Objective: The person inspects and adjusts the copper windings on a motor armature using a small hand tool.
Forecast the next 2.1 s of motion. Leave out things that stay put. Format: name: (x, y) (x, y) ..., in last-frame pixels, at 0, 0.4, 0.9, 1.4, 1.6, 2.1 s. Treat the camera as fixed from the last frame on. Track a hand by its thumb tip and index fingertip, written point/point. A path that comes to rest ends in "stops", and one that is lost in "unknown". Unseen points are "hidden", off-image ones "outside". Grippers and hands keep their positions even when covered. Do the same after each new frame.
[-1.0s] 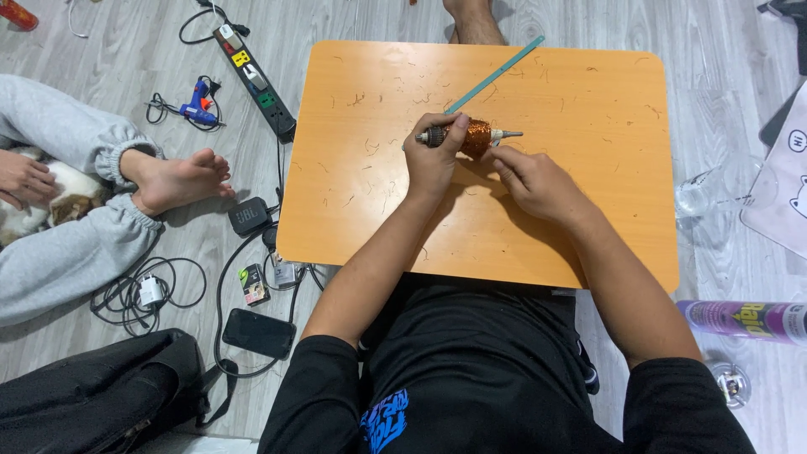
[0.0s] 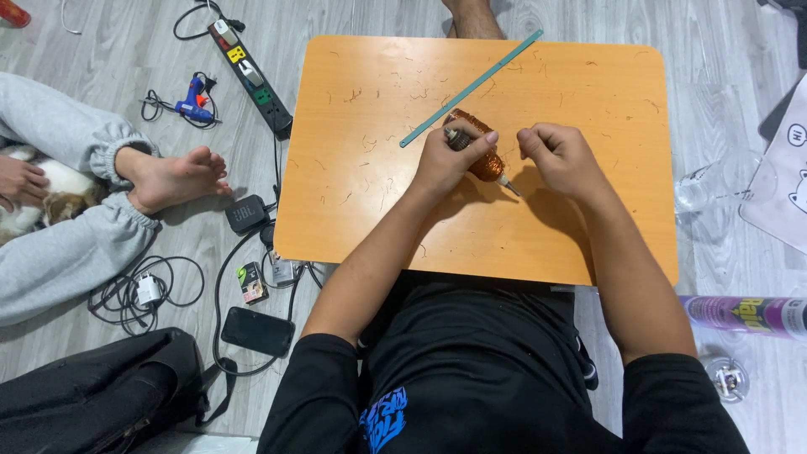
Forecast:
copper-wound motor armature: (478, 154) (471, 138) (472, 142) (478, 153) (474, 142) (472, 140)
left hand: (508, 140)/(493, 151) (474, 111)/(467, 127) (463, 107)/(471, 126) (498, 133)/(484, 148) (483, 125)/(469, 132) (460, 112)/(466, 117)
right hand: (523, 131)/(520, 156) (496, 176)/(481, 175) (489, 171)/(488, 184) (514, 149)/(511, 165) (512, 157)/(502, 160) (473, 166)/(484, 199)

